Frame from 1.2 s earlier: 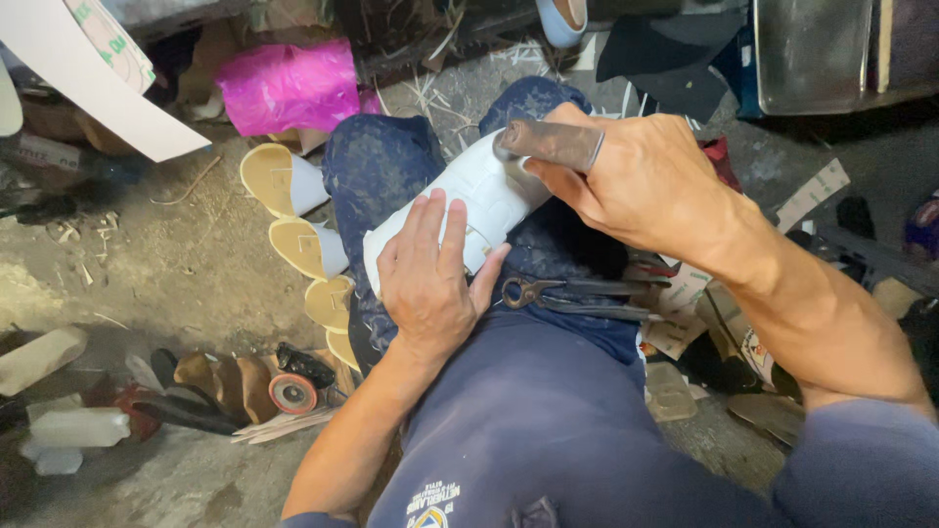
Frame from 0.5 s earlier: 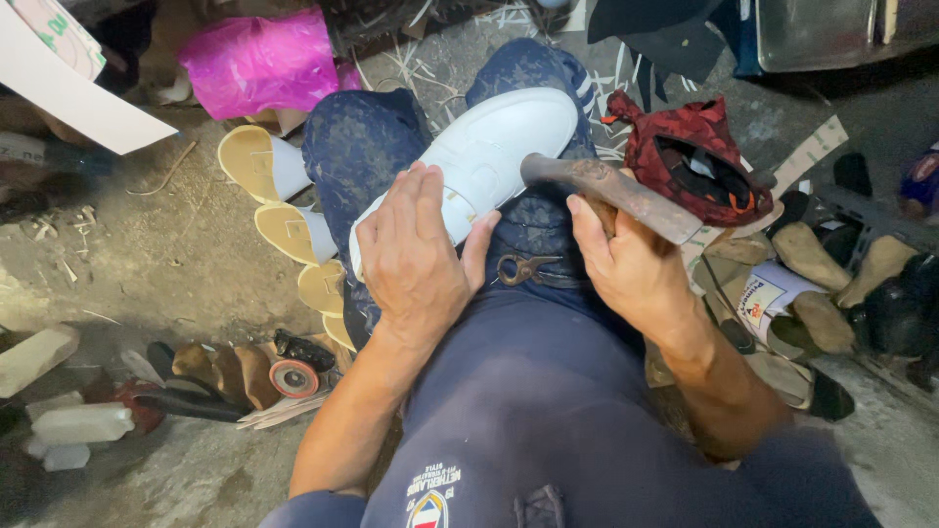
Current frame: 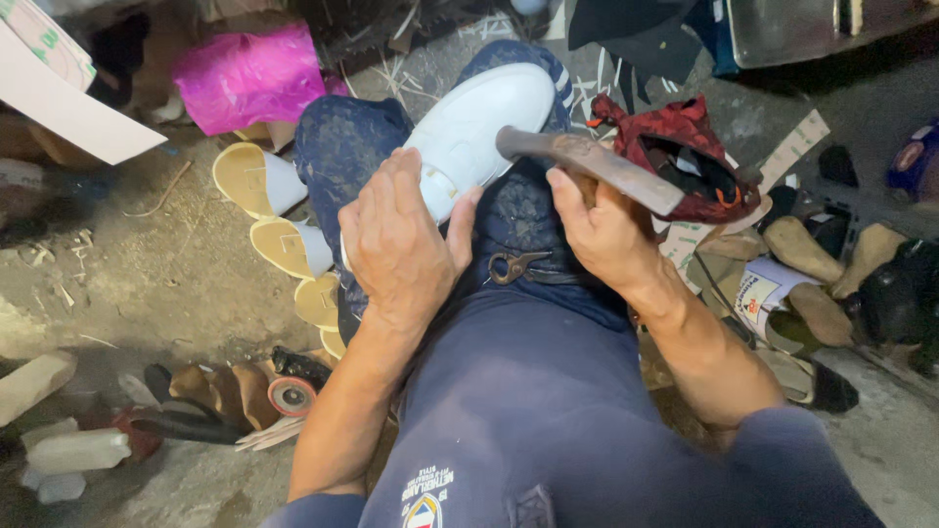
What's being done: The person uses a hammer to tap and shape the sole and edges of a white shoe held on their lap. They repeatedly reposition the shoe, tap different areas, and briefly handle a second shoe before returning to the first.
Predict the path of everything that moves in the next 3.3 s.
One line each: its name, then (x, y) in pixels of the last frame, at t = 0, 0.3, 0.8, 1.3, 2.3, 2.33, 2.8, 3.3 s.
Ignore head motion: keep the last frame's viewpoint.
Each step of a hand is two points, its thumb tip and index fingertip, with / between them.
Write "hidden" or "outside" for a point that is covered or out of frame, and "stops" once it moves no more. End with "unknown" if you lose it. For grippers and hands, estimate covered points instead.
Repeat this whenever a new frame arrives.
metal cobbler's hammer: (590, 163) (585, 142) (580, 110) (579, 190) (648, 141) (623, 141) (636, 33) (580, 118)
white leather shoe: (449, 153) (445, 156) (448, 159) (447, 156) (442, 171) (443, 172) (448, 165) (449, 159)
right hand: (553, 180)/(571, 146) (537, 149)/(569, 132) (539, 131)/(560, 108) (543, 191)/(571, 176) (614, 142)/(625, 130) (600, 141)/(610, 130) (595, 62)/(584, 37) (550, 142)/(556, 107)

